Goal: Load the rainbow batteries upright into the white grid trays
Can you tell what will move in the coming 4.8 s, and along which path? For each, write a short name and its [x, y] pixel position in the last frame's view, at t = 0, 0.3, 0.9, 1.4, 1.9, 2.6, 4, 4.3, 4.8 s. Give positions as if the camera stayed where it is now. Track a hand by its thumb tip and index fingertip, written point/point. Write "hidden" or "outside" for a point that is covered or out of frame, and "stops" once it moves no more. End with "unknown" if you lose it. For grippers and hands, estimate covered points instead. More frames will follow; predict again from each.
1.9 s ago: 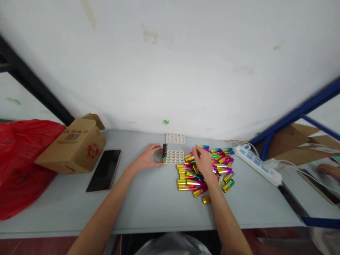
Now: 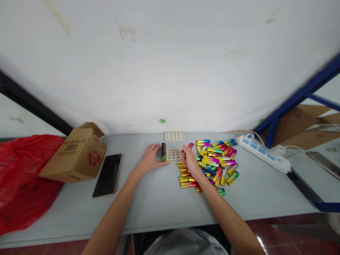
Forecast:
yellow-gold metallic battery: [183, 152] [182, 154] [182, 155] [182, 151] [173, 148] [169, 147] stops
blue-gold metallic battery: hidden hidden hidden hidden hidden hidden [197, 142] [185, 142] [183, 153]
right hand: [182, 145]/[185, 157] [181, 148]/[184, 159] [180, 148]/[182, 159] [183, 145]/[175, 149] [170, 144]/[173, 150] [171, 149]/[169, 145] [197, 136]/[196, 140] [180, 139]/[181, 145] [177, 151]/[180, 158]

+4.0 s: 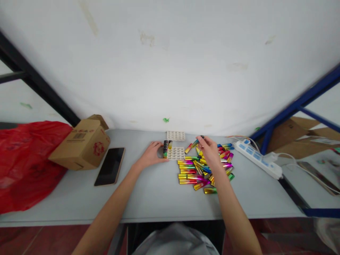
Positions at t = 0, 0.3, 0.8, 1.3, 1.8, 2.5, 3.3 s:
blue-gold metallic battery: [198, 141] [187, 141] [184, 151] [183, 152] [179, 149] [172, 146] [169, 145]
right hand: [198, 136]/[197, 140] [182, 137]/[182, 143] [177, 149]/[180, 156] [177, 149]/[179, 156] [175, 149]/[175, 153] [170, 148]/[170, 149] [198, 142]/[196, 141]

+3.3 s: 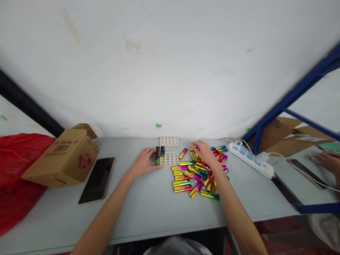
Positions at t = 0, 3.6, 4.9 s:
magenta-gold metallic battery: [197, 148] [176, 156] [163, 155]
right hand: [192, 146]/[190, 145] [177, 149]/[171, 158] [198, 166]/[198, 169]

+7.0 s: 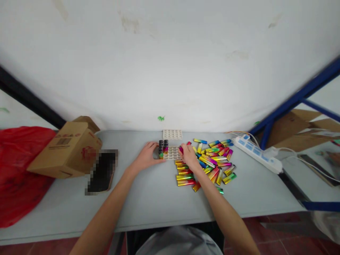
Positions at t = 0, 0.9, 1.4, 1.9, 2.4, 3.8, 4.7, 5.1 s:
red-gold metallic battery: [182, 150] [183, 155] [177, 150] [170, 149] [166, 150] stops
magenta-gold metallic battery: hidden hidden hidden hidden hidden [193, 149] [184, 150] [182, 151]
right hand: [180, 142]/[182, 154] [181, 148]/[183, 161] [176, 150]/[170, 151] [172, 149]/[170, 148] [169, 150]/[173, 151] [193, 143]/[190, 149] [179, 145]/[181, 155] [177, 148]/[179, 155]

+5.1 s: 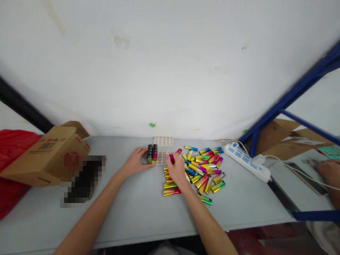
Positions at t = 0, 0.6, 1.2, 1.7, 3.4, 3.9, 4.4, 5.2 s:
magenta-gold metallic battery: [172, 159] [161, 160] [157, 159] [154, 159] stops
red-gold metallic battery: [178, 152] [178, 152] [178, 152] [178, 152] hidden [174, 158] [171, 156] [161, 149]
right hand: [166, 155]/[167, 162] [159, 160]/[162, 165] [153, 161]/[155, 160] [154, 160]/[163, 162] unknown

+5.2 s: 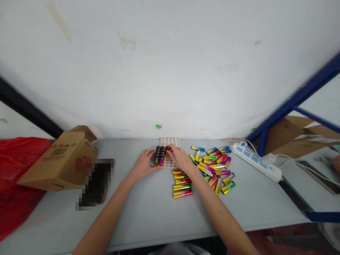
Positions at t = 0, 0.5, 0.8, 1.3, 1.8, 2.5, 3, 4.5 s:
blue-gold metallic battery: [198, 148] [198, 148] [199, 148] [195, 144] [186, 152] [184, 159] [182, 159] [167, 153]
right hand: [168, 152]/[165, 149] [185, 144]/[183, 137] [200, 148]/[198, 144] [196, 141]/[197, 138] [179, 149]/[179, 153] [178, 155]/[182, 165] [175, 157]/[176, 162] [201, 152]/[200, 149]

